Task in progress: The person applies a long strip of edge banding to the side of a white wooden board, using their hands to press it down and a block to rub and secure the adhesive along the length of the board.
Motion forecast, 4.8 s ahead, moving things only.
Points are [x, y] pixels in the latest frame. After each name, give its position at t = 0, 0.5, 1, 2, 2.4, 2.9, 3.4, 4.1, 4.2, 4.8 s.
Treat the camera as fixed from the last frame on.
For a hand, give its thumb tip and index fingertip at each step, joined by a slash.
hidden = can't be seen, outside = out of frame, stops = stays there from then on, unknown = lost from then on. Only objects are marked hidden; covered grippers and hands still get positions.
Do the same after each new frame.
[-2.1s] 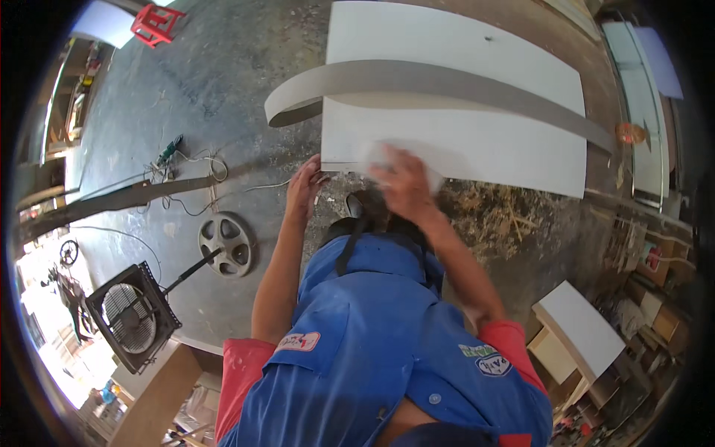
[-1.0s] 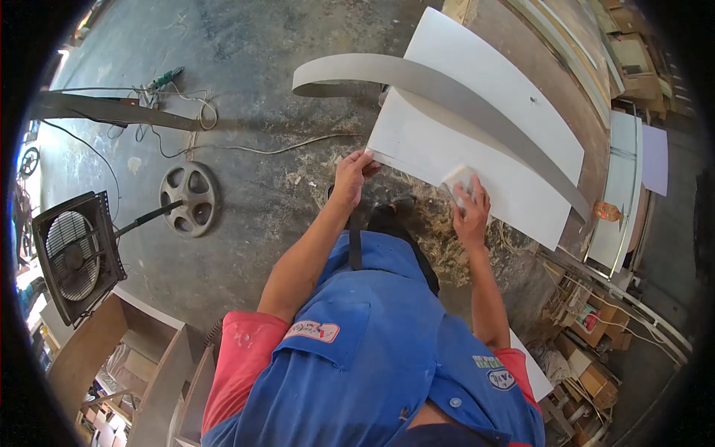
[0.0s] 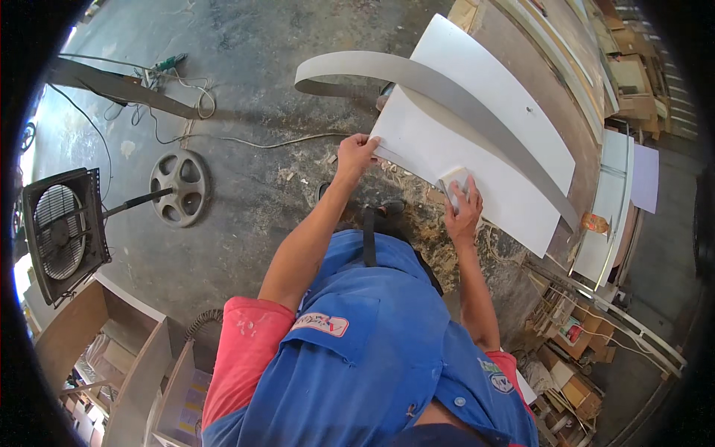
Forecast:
white rectangular rubbing block: [457, 188] [456, 186] [458, 187] [458, 187] [458, 187] [450, 182] [438, 183] [384, 147] [405, 158] [480, 221]
left hand: [376, 137]/[376, 144] [376, 136]/[373, 140] [381, 137]/[377, 134] [383, 140]/[379, 141] [380, 138]/[378, 136] [379, 138]/[373, 136] [362, 144]/[368, 137] [334, 155]/[341, 150] [334, 148]/[341, 143] [372, 187]/[382, 148]
right hand: [450, 200]/[455, 183] [448, 200]/[454, 182] [448, 201]/[455, 183] [450, 201]/[456, 181] [449, 199]/[455, 181] [443, 198]/[448, 179] [428, 198]/[427, 178] [377, 161]/[371, 140] [389, 171]/[383, 153] [472, 211]/[483, 199]

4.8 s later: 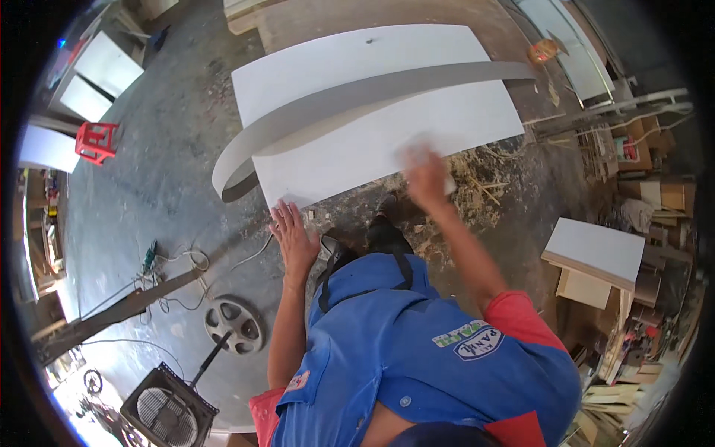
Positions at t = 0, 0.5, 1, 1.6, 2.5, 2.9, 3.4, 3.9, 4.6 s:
white rectangular rubbing block: [426, 170] [430, 172] [467, 157] [525, 139] [523, 139] [419, 177] [417, 173] [353, 182] [309, 194]
left hand: [315, 233]/[291, 204] [308, 238]/[284, 207] [306, 242]/[280, 210] [307, 245]/[279, 213] [311, 246]/[282, 211] [324, 233]/[286, 207] [307, 241]/[282, 212] [296, 310]/[286, 309] [300, 293]/[293, 289]
right hand: [412, 169]/[408, 151] [413, 171]/[415, 152] [459, 154]/[467, 138] [517, 130]/[524, 126] [515, 131]/[524, 125] [399, 184]/[399, 163] [410, 184]/[398, 174] [359, 202]/[339, 197] [312, 209]/[291, 205]

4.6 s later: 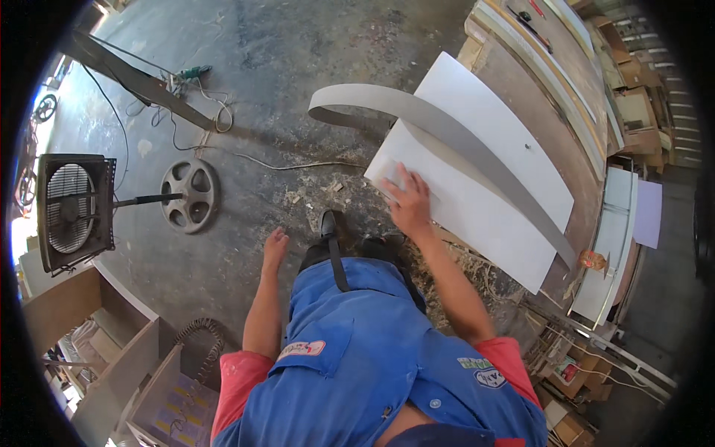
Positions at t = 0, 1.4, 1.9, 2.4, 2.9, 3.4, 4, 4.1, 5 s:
white rectangular rubbing block: [402, 188] [419, 197] [405, 184] [397, 179] [472, 242] [520, 290] [525, 283] [523, 281] [432, 194]
left hand: [286, 235]/[281, 226] [274, 268]/[274, 267] [284, 244]/[282, 237] [283, 254]/[279, 246] [381, 193]/[388, 155] [377, 196]/[392, 157] [380, 197]/[372, 159] [381, 198]/[373, 159] [321, 235]/[307, 214]
right hand: [389, 198]/[383, 179] [405, 207]/[402, 187] [397, 196]/[394, 176] [383, 193]/[381, 171] [450, 231]/[463, 217] [508, 275]/[520, 269] [504, 283]/[510, 272] [501, 281]/[506, 271] [405, 208]/[399, 190]

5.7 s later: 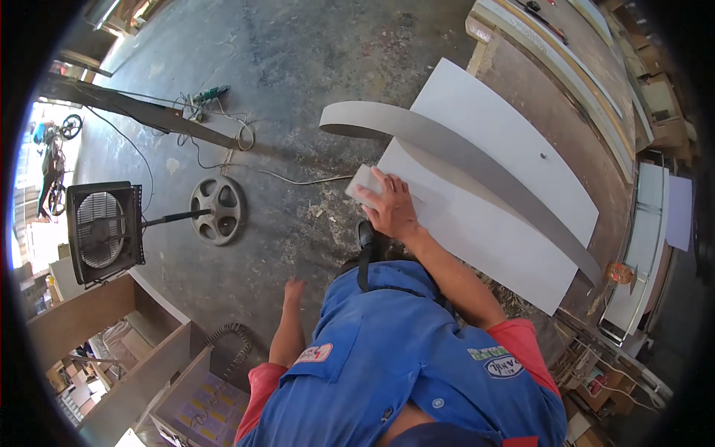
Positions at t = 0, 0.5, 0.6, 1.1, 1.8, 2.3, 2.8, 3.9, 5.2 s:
white rectangular rubbing block: [378, 192] [393, 204] [421, 224] [510, 292] [547, 318] [564, 311] [576, 302] stops
left hand: [302, 281]/[293, 275] [312, 234]/[307, 217] [321, 225]/[317, 206] [432, 235]/[446, 215] [441, 258]/[468, 227] unknown
right hand: [373, 210]/[365, 190] [377, 217]/[369, 199] [402, 233]/[398, 215] [493, 287]/[508, 277] [535, 305]/[548, 298] [559, 304]/[568, 300] [524, 262]/[537, 256] [521, 260]/[530, 250] [527, 256]/[534, 246]

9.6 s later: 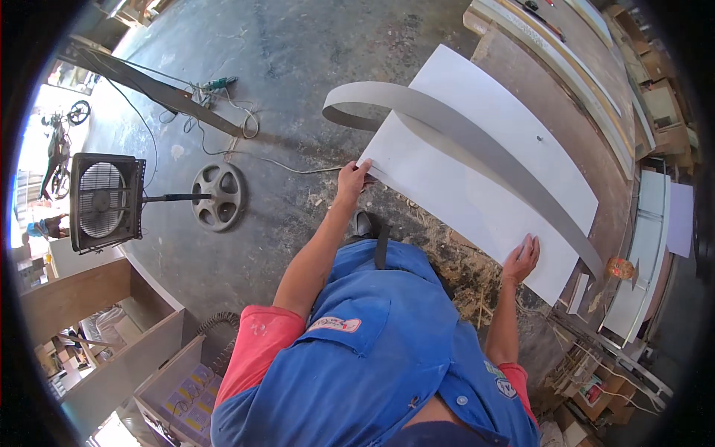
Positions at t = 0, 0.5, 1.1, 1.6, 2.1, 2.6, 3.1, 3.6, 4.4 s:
left hand: [369, 160]/[370, 165] [372, 162]/[371, 165] [378, 164]/[373, 164] [374, 162]/[371, 162] [370, 160]/[364, 153] stops

